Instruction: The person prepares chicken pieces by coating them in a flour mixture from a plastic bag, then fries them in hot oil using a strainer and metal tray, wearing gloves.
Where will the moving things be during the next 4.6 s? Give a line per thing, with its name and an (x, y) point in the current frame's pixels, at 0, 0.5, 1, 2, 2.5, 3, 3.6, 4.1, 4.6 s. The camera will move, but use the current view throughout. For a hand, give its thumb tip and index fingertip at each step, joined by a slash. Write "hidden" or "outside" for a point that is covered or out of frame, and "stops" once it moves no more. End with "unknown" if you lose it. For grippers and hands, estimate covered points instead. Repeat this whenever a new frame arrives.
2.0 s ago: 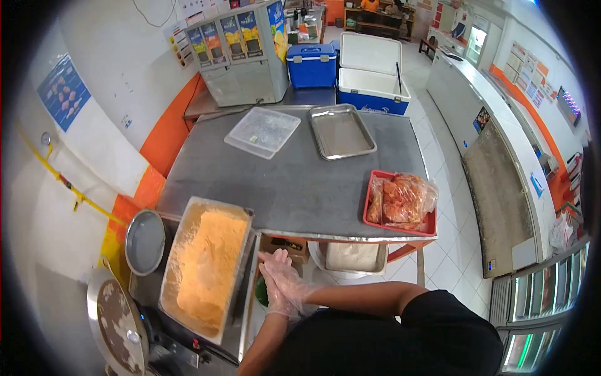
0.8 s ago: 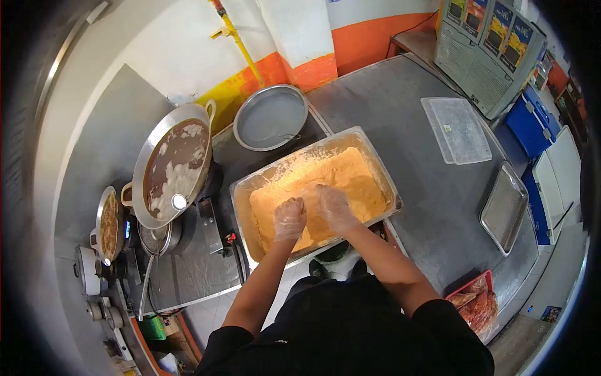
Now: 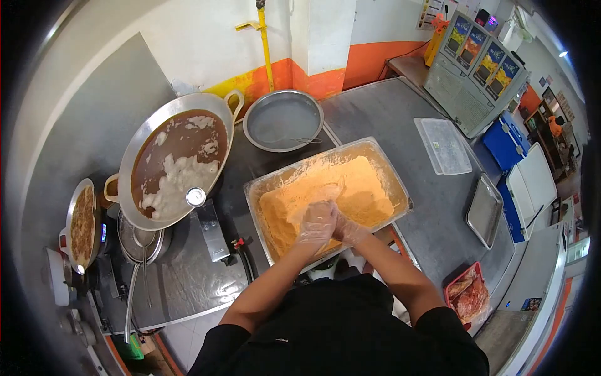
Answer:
left hand: (334, 209)/(330, 209) (371, 202)/(365, 201) (376, 202)/(375, 201) (314, 199)/(302, 208) (317, 204)/(301, 209) (318, 204)/(312, 206) (330, 198)/(329, 202) (327, 202)/(325, 202) (320, 197)/(329, 197)
right hand: (316, 224)/(309, 217) (372, 180)/(357, 183) (379, 172)/(361, 176) (358, 183)/(361, 171) (370, 209)/(359, 169) (365, 179)/(357, 177) (332, 195)/(332, 188) (345, 194)/(345, 187) (330, 209)/(330, 204)

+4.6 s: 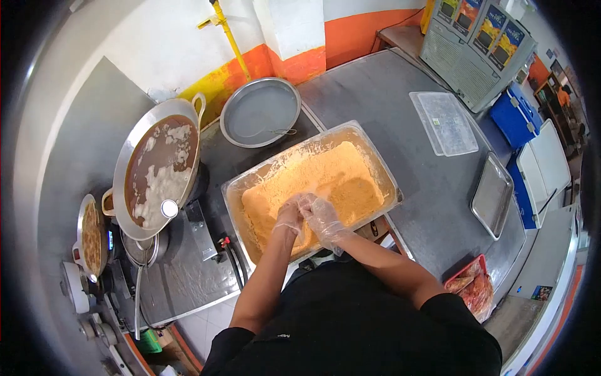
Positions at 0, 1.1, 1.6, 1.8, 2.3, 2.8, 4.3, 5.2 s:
left hand: (297, 193)/(307, 193) (246, 193)/(272, 173) (284, 179)/(301, 172) (276, 180)/(285, 172) (260, 209)/(265, 213) (213, 363)/(223, 369) outside outside
right hand: (303, 209)/(302, 203) (299, 215)/(298, 199) (311, 166)/(307, 161) (304, 172)/(310, 157) (327, 168)/(319, 164) (229, 320)/(225, 326) outside outside

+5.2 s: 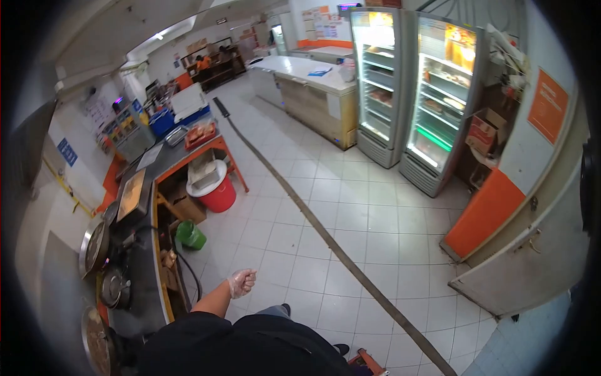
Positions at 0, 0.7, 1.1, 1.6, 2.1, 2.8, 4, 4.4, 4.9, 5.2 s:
black-handled scissors: hidden (336, 275) (250, 204) (197, 152) (165, 158) (148, 188) (137, 268) stops
small mesh skimmer: (113, 283) (113, 283) (113, 283) (113, 283) (113, 283) (113, 283) (95, 290) (87, 319) (109, 338) (114, 350)
left hand: (254, 269)/(247, 275) (179, 221)/(180, 227) (134, 191)/(137, 193) (134, 202)/(133, 205) (136, 200)/(134, 204) (132, 287)/(132, 283) (132, 324)/(135, 321) (155, 348)/(159, 345) (162, 345)/(170, 348) (163, 348)/(171, 351)
right hand: (370, 328)/(376, 323) (354, 269)/(358, 271) (279, 195)/(283, 198) (202, 146)/(204, 145) (167, 156)/(168, 153) (147, 187)/(148, 188) (102, 259)/(105, 260) (85, 299)/(86, 297) (87, 309)/(91, 314) (91, 317)/(95, 323)

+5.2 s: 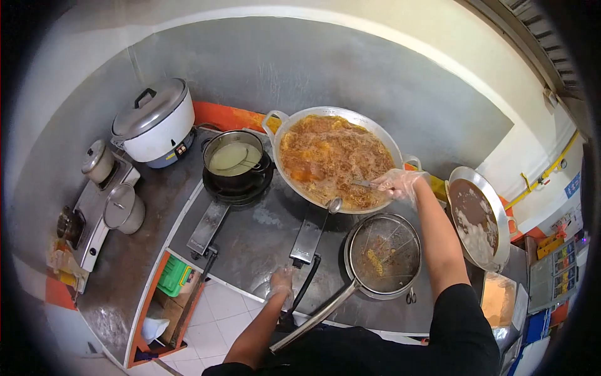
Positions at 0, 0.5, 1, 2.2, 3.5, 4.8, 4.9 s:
small mesh skimmer: (329, 177) (328, 157) (340, 151) (345, 153) (354, 151) (394, 256) (394, 256)
left hand: (292, 268)/(287, 272) (262, 289)/(259, 290) (251, 310)/(248, 310) (245, 330)/(241, 332) (247, 314)/(243, 315) (400, 347)/(394, 343) (422, 333)/(416, 323)
right hand: (377, 188)/(369, 187) (356, 185)/(354, 183) (386, 182)/(387, 180) (387, 197)/(382, 191) (380, 199)/(378, 196) (446, 342)/(428, 339) (447, 360)/(428, 357)

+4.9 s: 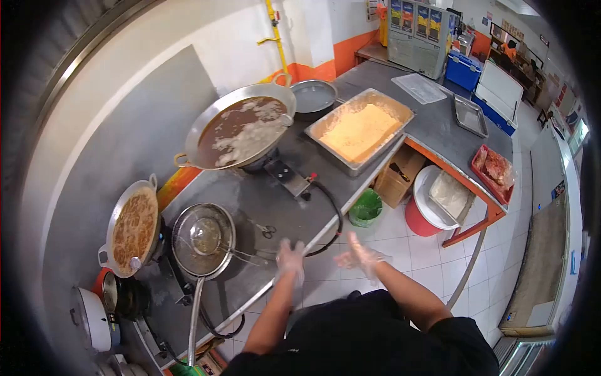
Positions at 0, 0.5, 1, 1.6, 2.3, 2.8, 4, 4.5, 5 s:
black-handled scissors: (263, 228) (264, 227) (294, 210) stops
small mesh skimmer: (206, 236) (206, 236) (206, 236) (206, 236) (246, 84) (262, 112) hidden (225, 92) (257, 102)
large long-handled mesh strainer: (203, 240) (203, 240) (203, 240) (203, 240) (208, 220) (210, 210) stops
left hand: (298, 246)/(285, 244) (278, 224)/(271, 225) (305, 219)/(294, 219) (192, 342)/(193, 340) (179, 316)/(185, 315) (195, 305)/(203, 303) (216, 270)/(217, 274) (224, 276)/(228, 279) (261, 313)/(268, 315)
right hand: (346, 236)/(341, 248) (400, 231)/(404, 221) (384, 211)/(380, 205) (241, 252)/(246, 251) (267, 87)/(277, 87) (289, 106)/(285, 109) (255, 177)/(243, 174) (273, 92)/(271, 90) (286, 104)/(285, 104)

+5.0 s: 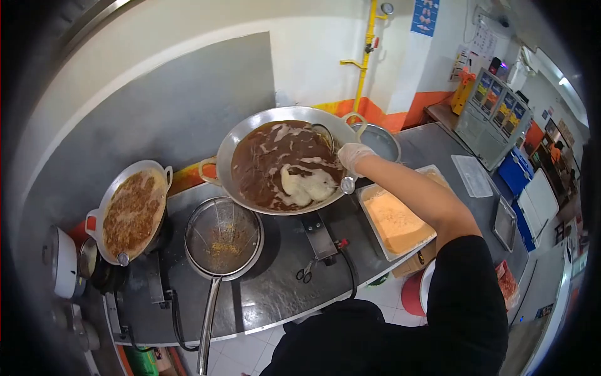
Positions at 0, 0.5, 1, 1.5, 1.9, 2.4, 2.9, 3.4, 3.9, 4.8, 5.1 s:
black-handled scissors: (306, 272) (306, 272) (306, 272) (306, 272) (306, 272) (306, 277) (398, 315) (452, 319) (512, 323) (516, 282) (510, 272)
small mesh skimmer: (320, 139) (267, 172) (230, 167) (221, 236) (224, 239) (224, 239) (224, 239) (224, 239) hidden hidden hidden
plastic bag of raw chicken: (507, 282) (507, 282) (507, 282) (507, 282) (507, 282) (507, 282) (507, 282) (507, 282) (507, 282) (506, 270) (507, 267)
left hand: (238, 350)/(243, 352) (252, 367)/(258, 369) (260, 331)/(260, 336) (312, 292)/(303, 281) (317, 275)/(305, 269) (315, 278)/(301, 275) (398, 312)/(397, 311) (449, 326)/(449, 322) (511, 302)/(520, 287) (506, 267)/(507, 266) (507, 267)/(507, 266)
right hand: (356, 166)/(354, 163) (312, 175)/(307, 174) (293, 186)/(283, 182) (264, 269)/(264, 266) (420, 305)/(403, 291) (472, 306)/(466, 300) (441, 319)/(442, 304) (443, 328)/(446, 319) (507, 321)/(506, 324) (512, 286)/(508, 289) (508, 275)/(503, 276)

